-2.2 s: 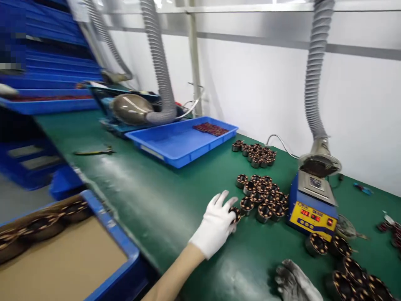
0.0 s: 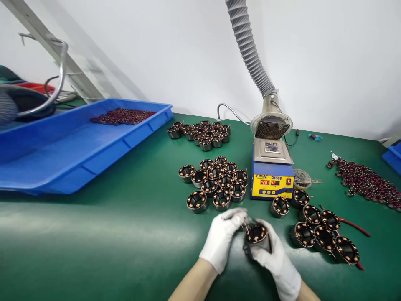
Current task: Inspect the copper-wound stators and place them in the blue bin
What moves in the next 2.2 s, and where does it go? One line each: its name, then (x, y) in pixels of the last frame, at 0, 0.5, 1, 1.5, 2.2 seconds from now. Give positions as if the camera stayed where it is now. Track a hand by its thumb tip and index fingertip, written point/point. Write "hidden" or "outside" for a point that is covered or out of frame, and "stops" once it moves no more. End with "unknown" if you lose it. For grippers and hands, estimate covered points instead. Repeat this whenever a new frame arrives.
left hand: (247, 214)/(245, 210) (246, 210)/(245, 202) (254, 223)/(251, 217) (254, 222)/(251, 220) (248, 210)/(246, 206)
right hand: (253, 252)/(254, 226) (249, 248)/(256, 231) (248, 247)/(255, 230) (248, 247)/(254, 231) (247, 250)/(255, 235)

